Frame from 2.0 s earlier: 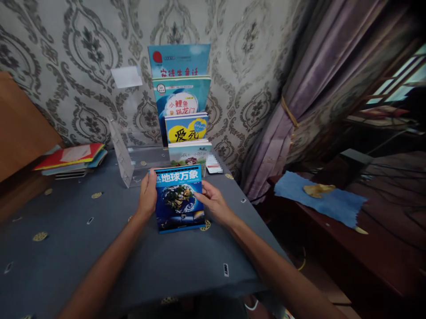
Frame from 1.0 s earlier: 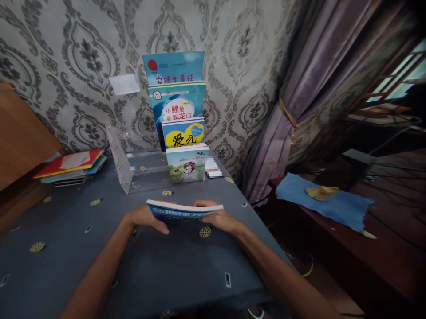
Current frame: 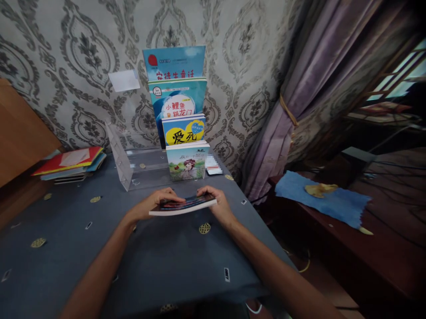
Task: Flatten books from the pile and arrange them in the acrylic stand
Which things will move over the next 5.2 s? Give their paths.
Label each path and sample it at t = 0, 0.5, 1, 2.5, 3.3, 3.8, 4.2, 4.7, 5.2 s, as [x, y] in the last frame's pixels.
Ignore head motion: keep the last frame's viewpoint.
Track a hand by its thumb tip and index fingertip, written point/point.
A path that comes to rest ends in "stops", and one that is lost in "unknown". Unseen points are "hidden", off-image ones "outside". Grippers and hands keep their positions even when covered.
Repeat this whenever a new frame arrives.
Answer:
blue book with Earth cover: [183, 206] [186, 193] [186, 178] [191, 154] [187, 157] [187, 158] [187, 161] stops
left hand: [176, 212]/[185, 202] [173, 201]/[175, 198] [167, 180]/[173, 180] [170, 160]/[169, 159] [168, 162]/[169, 161] [168, 163]/[168, 163] [167, 167]/[168, 168] [169, 171]/[170, 171] [173, 175]/[172, 166]
right hand: [201, 199]/[197, 197] [204, 195]/[200, 195] [205, 177]/[201, 184] [209, 157]/[206, 160] [206, 160]/[203, 157] [204, 166]/[202, 159] [203, 168]/[201, 161] [201, 170]/[200, 164] [201, 172]/[201, 159]

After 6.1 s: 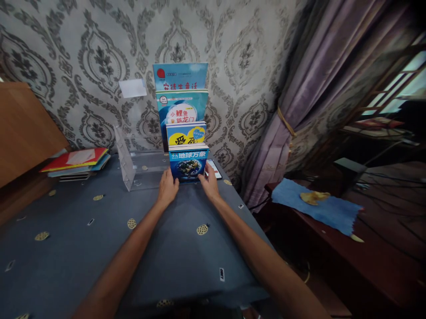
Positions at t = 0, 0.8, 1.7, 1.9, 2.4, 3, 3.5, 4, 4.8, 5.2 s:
left hand: [176, 178]/[174, 166] [177, 179]/[173, 167] [178, 179]/[173, 166] [178, 179]/[171, 163] [178, 180]/[171, 163] [171, 178]/[169, 164] [155, 174]/[158, 166] [144, 170]/[147, 165] [106, 168]/[106, 162] [99, 159]/[91, 154]
right hand: [199, 175]/[202, 161] [199, 173]/[201, 161] [200, 173]/[202, 161] [200, 174]/[203, 161] [200, 174]/[201, 162] [202, 175]/[208, 164] [204, 179]/[208, 172] [209, 182]/[209, 182] [128, 247]/[124, 257] [122, 255]/[121, 256]

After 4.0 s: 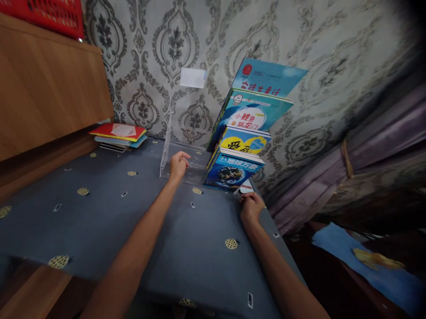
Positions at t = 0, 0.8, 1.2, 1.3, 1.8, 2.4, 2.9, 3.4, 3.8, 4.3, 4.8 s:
thin red book with pink and white panel: [120, 131] [120, 131] [120, 131] [120, 129] [120, 129] [121, 130] [122, 134] [121, 136] [121, 140] [116, 155] [115, 162]
left hand: [185, 162]/[189, 158] [149, 148]/[150, 142] [142, 137]/[136, 129] [144, 137]/[137, 131] [143, 141]/[138, 139] [141, 140]/[137, 140] [139, 145]/[134, 141] [127, 148]/[133, 141] [126, 157]/[133, 148] [124, 169]/[128, 166] [124, 173]/[126, 171]
right hand: [244, 196]/[245, 196] [155, 232]/[151, 240] [148, 236]/[147, 237] [147, 238]/[147, 236] [147, 239]/[149, 236] [143, 236]/[147, 235] [154, 232]/[150, 237] [154, 231]/[149, 237] [153, 230]/[147, 237] [154, 229]/[148, 238] [183, 230]/[179, 239]

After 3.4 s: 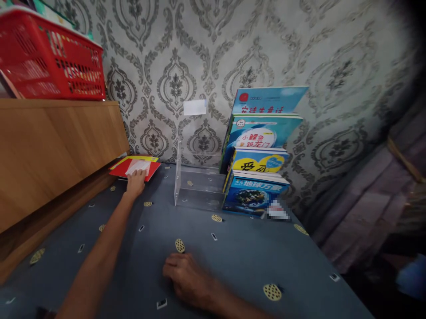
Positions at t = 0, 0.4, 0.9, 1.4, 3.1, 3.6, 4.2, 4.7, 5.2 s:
thin red book with pink and white panel: [136, 168] [136, 172] [133, 187] [132, 195] hidden [181, 247] [228, 276] [232, 275] [264, 283]
left hand: [141, 179]/[147, 172] [141, 189]/[147, 178] [140, 201]/[143, 197] [140, 205]/[142, 202] unknown
right hand: [173, 275]/[168, 284] [172, 274]/[166, 283] [173, 272]/[167, 285] [207, 275]/[203, 287] [215, 271]/[210, 279] [206, 271]/[198, 268] [208, 262]/[200, 254] [213, 261]/[204, 245] [244, 255]/[239, 239]

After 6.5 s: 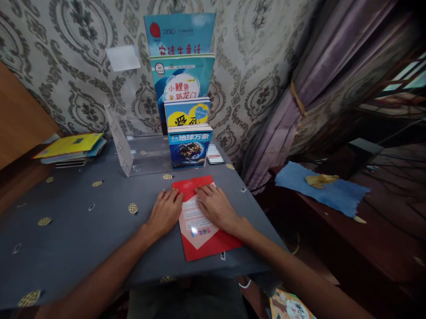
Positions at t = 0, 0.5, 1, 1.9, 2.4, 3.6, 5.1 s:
left hand: [179, 202]/[183, 196] [179, 201]/[183, 197] [180, 201]/[183, 197] [179, 196]/[184, 190] [179, 193]/[182, 189] [219, 201]/[220, 187] [220, 210]/[225, 201]
right hand: [198, 200]/[194, 191] [183, 197]/[168, 188] [182, 196]/[169, 187] [185, 193]/[178, 183] [203, 187]/[193, 182] [215, 176]/[208, 177] [214, 175]/[207, 173]

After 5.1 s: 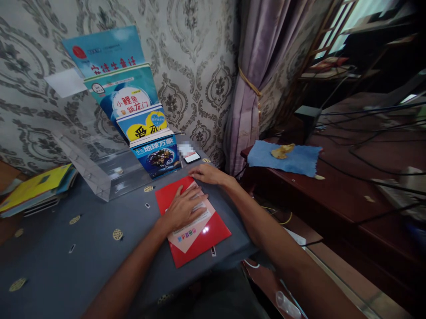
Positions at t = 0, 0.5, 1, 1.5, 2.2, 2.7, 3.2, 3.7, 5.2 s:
thin red book with pink and white panel: [188, 219] [184, 206] stops
left hand: [203, 209]/[207, 197] [197, 197]/[200, 187] [199, 200]/[205, 192] [203, 210]/[211, 202] [210, 228]/[218, 218] [154, 191]/[162, 186] [154, 191]/[162, 185] [154, 191]/[162, 186] [158, 194]/[163, 188]
right hand: [191, 175]/[185, 175] [190, 174]/[183, 172] [189, 174]/[184, 172] [189, 176]/[184, 172] [189, 177]/[184, 172] [184, 181]/[178, 178] [162, 212]/[155, 204] [164, 237]/[154, 223] [185, 191]/[182, 179]

